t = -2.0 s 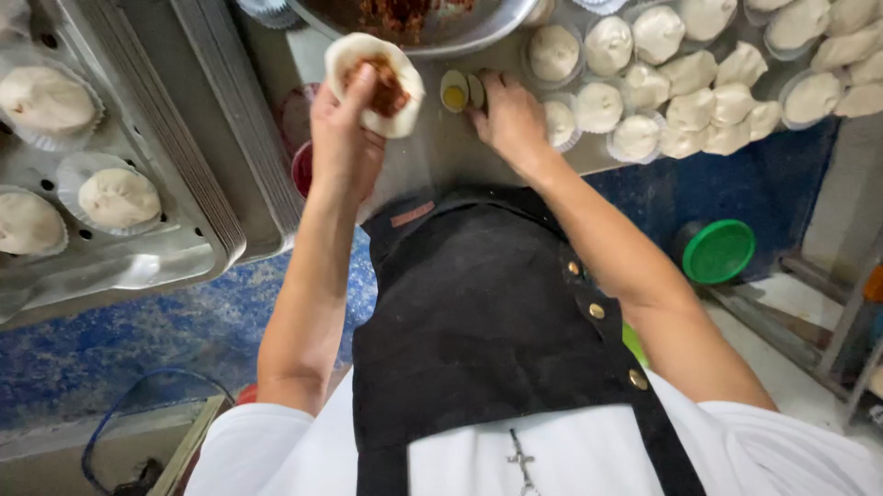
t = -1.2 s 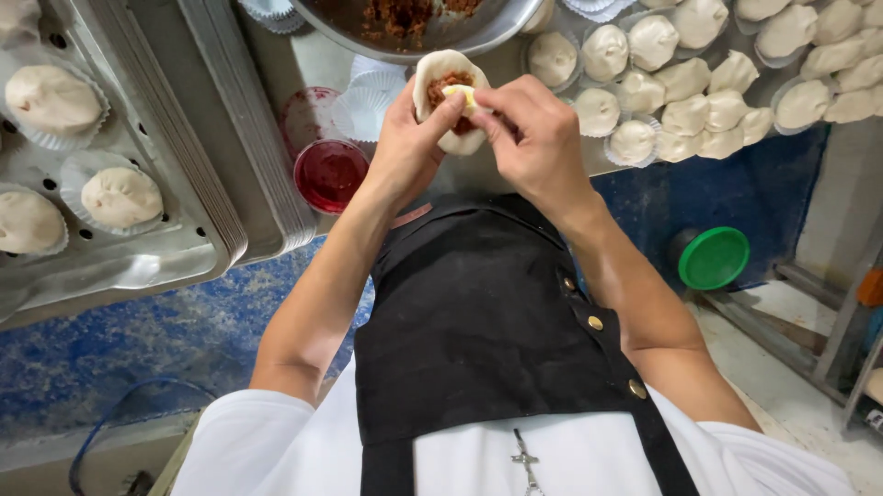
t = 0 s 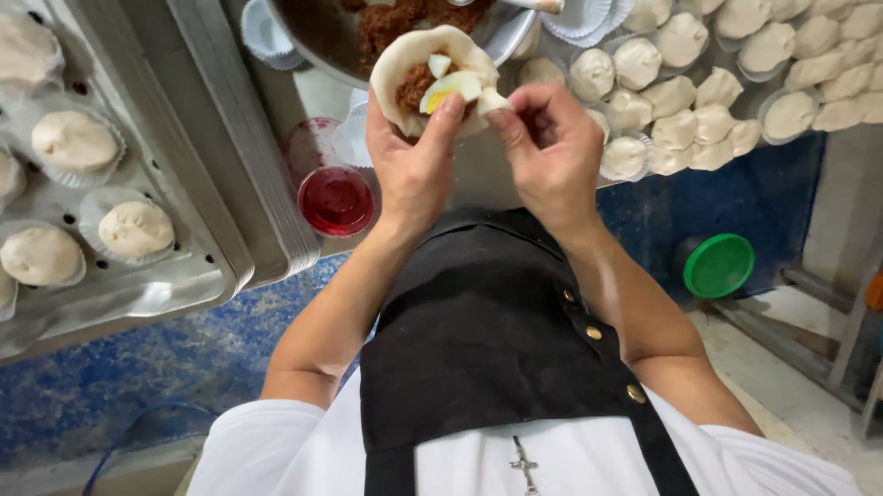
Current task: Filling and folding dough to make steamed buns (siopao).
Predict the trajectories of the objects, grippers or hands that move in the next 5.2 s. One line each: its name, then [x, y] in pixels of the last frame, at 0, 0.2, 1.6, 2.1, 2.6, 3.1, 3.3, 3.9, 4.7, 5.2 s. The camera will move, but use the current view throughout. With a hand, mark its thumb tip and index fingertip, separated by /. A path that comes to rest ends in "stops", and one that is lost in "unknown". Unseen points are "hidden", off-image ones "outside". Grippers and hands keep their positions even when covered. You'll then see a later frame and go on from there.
white dough bun with meat filling: [435, 83] [459, 94] [479, 92] [487, 99] [468, 166] [473, 164] [467, 121] [476, 125] [521, 133] outside
boiled egg wedge: [450, 92] [470, 106] [482, 98] hidden hidden hidden hidden hidden hidden hidden
left hand: [457, 101]/[422, 51] [485, 118]/[453, 64] [468, 109]/[456, 50] [462, 127]/[477, 67] [417, 197]/[473, 122] [441, 137]/[502, 129] [392, 64]/[453, 40] [438, 86]/[494, 99] [514, 104]/[523, 93] [569, 66]/[556, 47]
right hand: [490, 114]/[503, 103] [503, 114]/[512, 100] [496, 122]/[516, 109] [500, 132]/[519, 97] [497, 178]/[515, 133] [497, 183]/[506, 153] [498, 135]/[510, 120] [492, 144]/[503, 119] [525, 168]/[545, 94] [577, 17]/outside

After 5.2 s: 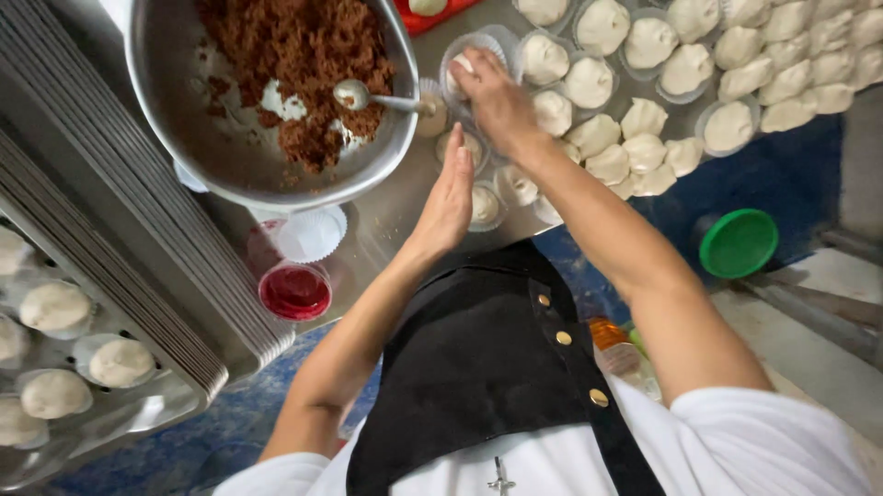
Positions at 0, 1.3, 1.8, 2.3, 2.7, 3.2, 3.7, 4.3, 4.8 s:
white dough bun with meat filling: [465, 66] [731, 120] [724, 109] stops
white dough piece for a bun: [683, 154] [683, 154] [696, 144] [621, 243] [464, 282] [397, 348] [376, 319] [420, 222] [405, 235]
metal spoon: [381, 99] [381, 99] [381, 99] [381, 99] [381, 99] [381, 99] [404, 110] [417, 121] [422, 139]
white paper cup liner: [472, 69] [725, 129] [722, 116] stops
left hand: [462, 153]/[456, 126] [740, 306]/[731, 233] [790, 318]/[767, 257] [565, 144]/[628, 122] [349, 200]/[434, 101] [285, 255]/[343, 170] [394, 305]/[405, 290] [430, 216]/[433, 203] [395, 225]/[417, 202]
right hand: [472, 89]/[455, 58] [720, 119]/[762, 110] [677, 149]/[702, 135] [630, 230]/[622, 209] [372, 260]/[416, 180] [432, 319]/[439, 304] [407, 127]/[406, 113] [429, 142]/[428, 138] [440, 158]/[423, 153]

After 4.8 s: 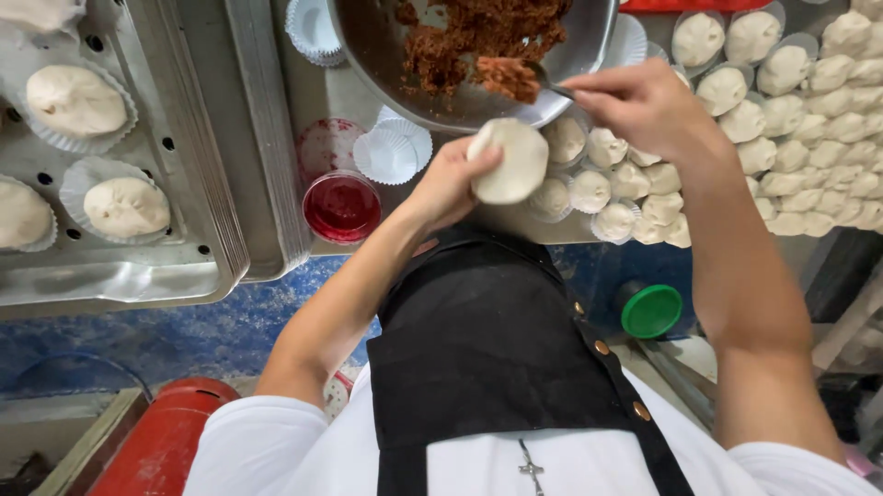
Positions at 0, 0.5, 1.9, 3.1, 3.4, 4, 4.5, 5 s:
white dough piece for a bun: [508, 161] [494, 75] [498, 85] [500, 86] [496, 92] [474, 110] [505, 198] [500, 220]
metal spoon: [548, 84] [563, 88] [577, 65] [543, 99] [553, 93] hidden hidden hidden
left hand: [496, 149]/[514, 140] [472, 52]/[492, 34] [479, 73]/[494, 44] [502, 76]/[499, 51] [505, 88]/[500, 56] [458, 110]/[470, 80] [500, 198]/[507, 169] [505, 219]/[507, 203]
right hand: [580, 104]/[562, 93] [585, 155]/[590, 117] [601, 125]/[608, 92] [565, 160]/[572, 121] [578, 157]/[582, 117] [618, 129]/[617, 113] [513, 170]/[522, 157] [515, 208]/[520, 190]

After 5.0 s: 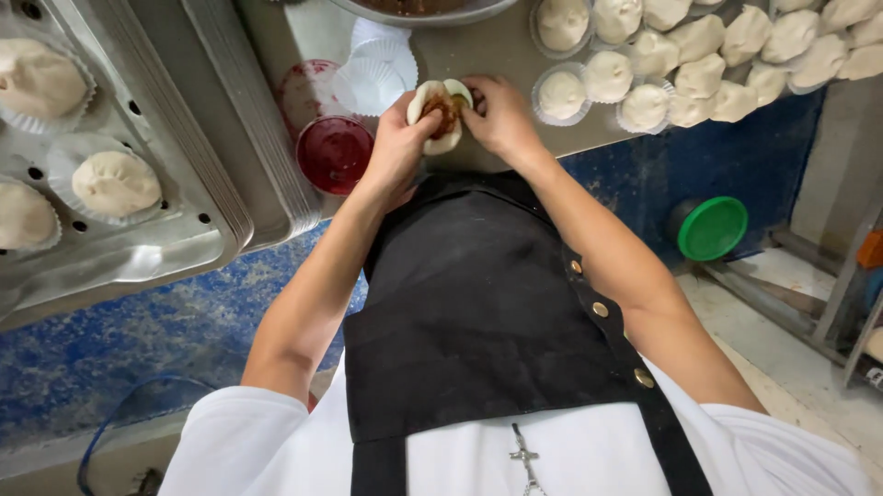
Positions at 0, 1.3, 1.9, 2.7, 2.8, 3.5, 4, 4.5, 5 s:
white dough piece for a bun: [436, 116] [436, 94] [441, 83] [374, 52] [383, 58] [420, 60] [450, 65] [462, 93] [468, 88]
boiled egg wedge: [458, 92] [494, 77] [445, 84] [371, 51] [380, 54] [425, 69] [452, 73] [469, 87] [470, 91]
left hand: [438, 113]/[443, 95] [427, 85]/[439, 65] [454, 88]/[453, 60] [366, 47]/[373, 16] [374, 48]/[382, 20] [404, 51]/[414, 9] [448, 79]/[446, 12] [465, 91]/[474, 43] [490, 132]/[488, 51]
right hand: [463, 105]/[465, 81] [498, 75]/[500, 48] [465, 110]/[458, 84] [486, 79]/[487, 64] [482, 75]/[483, 58] [461, 41]/[458, 22] [501, 68]/[508, 49] [504, 96]/[507, 59] [494, 101]/[496, 59]

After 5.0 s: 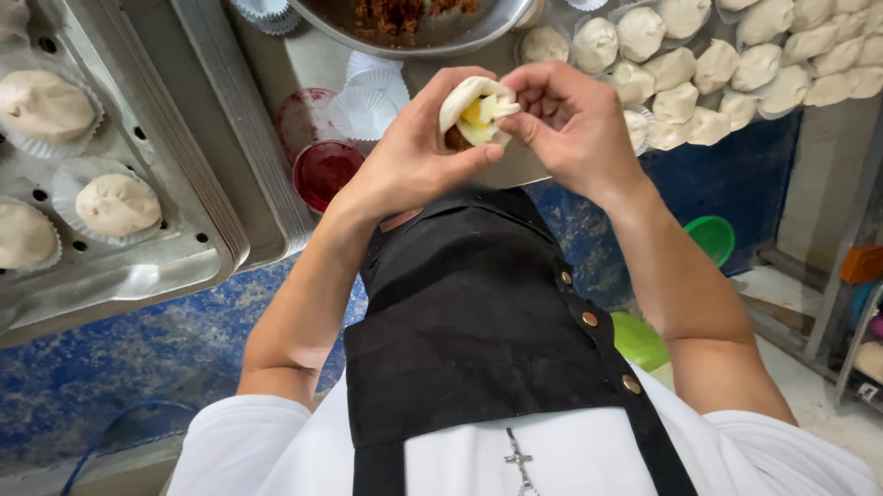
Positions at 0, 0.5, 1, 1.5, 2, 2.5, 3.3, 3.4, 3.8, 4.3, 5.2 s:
white dough piece for a bun: [477, 113] [470, 128] [468, 80] [480, 97] [448, 91] [458, 115] [450, 93] [450, 88] [457, 97] [469, 111] outside
boiled egg wedge: [480, 116] [476, 103] [472, 91] hidden hidden hidden hidden hidden hidden hidden hidden
left hand: [499, 152]/[497, 80] [487, 151]/[501, 98] [437, 85]/[452, 42] [450, 80]/[483, 53] [407, 127]/[435, 40] [417, 108]/[471, 74] [356, 51]/[434, 21] [382, 64]/[459, 39] [419, 66]/[468, 48] [457, 88]/[462, 44] [584, 39]/[567, 24]
right hand: [501, 124]/[502, 86] [485, 132]/[488, 119] [486, 105]/[507, 62] [485, 112]/[499, 93] [484, 107]/[491, 76] [489, 126]/[501, 98] [486, 113]/[492, 98] [480, 110]/[493, 82] [479, 117]/[485, 94] [478, 135]/[489, 121] outside

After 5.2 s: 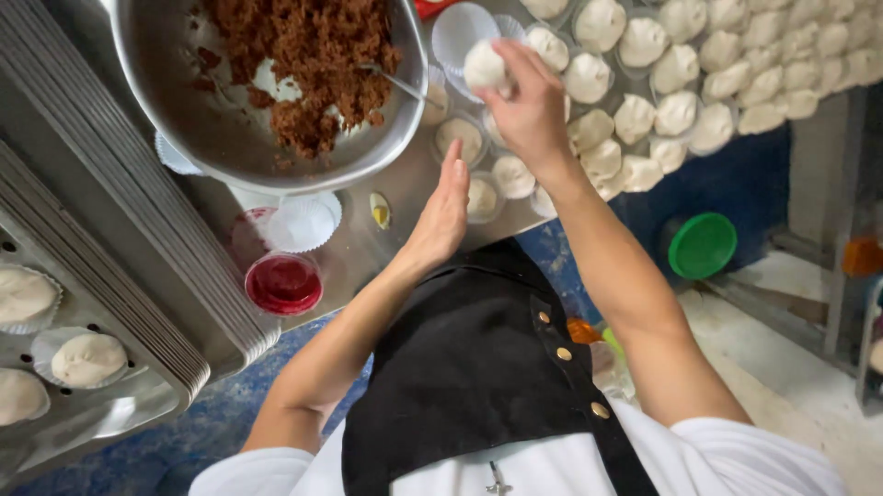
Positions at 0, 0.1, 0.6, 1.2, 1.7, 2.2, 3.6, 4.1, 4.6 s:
white dough piece for a bun: [486, 68] [470, 25] outside outside hidden hidden hidden outside outside
white dough piece: [633, 118] [633, 118] [633, 118] [633, 118] [594, 114] [417, 250] [356, 249] [391, 199] [390, 203]
metal spoon: [396, 81] [396, 81] [396, 81] [396, 81] [396, 81] [396, 81] [363, 87] [339, 97] [338, 158]
white paper cup liner: [464, 36] [464, 36] [477, 54] outside hidden hidden hidden outside outside
left hand: [460, 166]/[455, 140] [470, 137]/[460, 115] [411, 11]/outside [438, 8]/outside [572, 191]/[568, 120] [387, 149]/[455, 133] [340, 276]/[348, 264] [364, 215]/[375, 202] [359, 217]/[373, 200]
right hand: [477, 92]/[493, 45] [474, 59]/[468, 15] [507, 19]/outside outside [602, 109]/[615, 86] [431, 237]/[420, 213] [366, 110]/[370, 93] [354, 116]/[338, 103] [352, 161]/[339, 155]

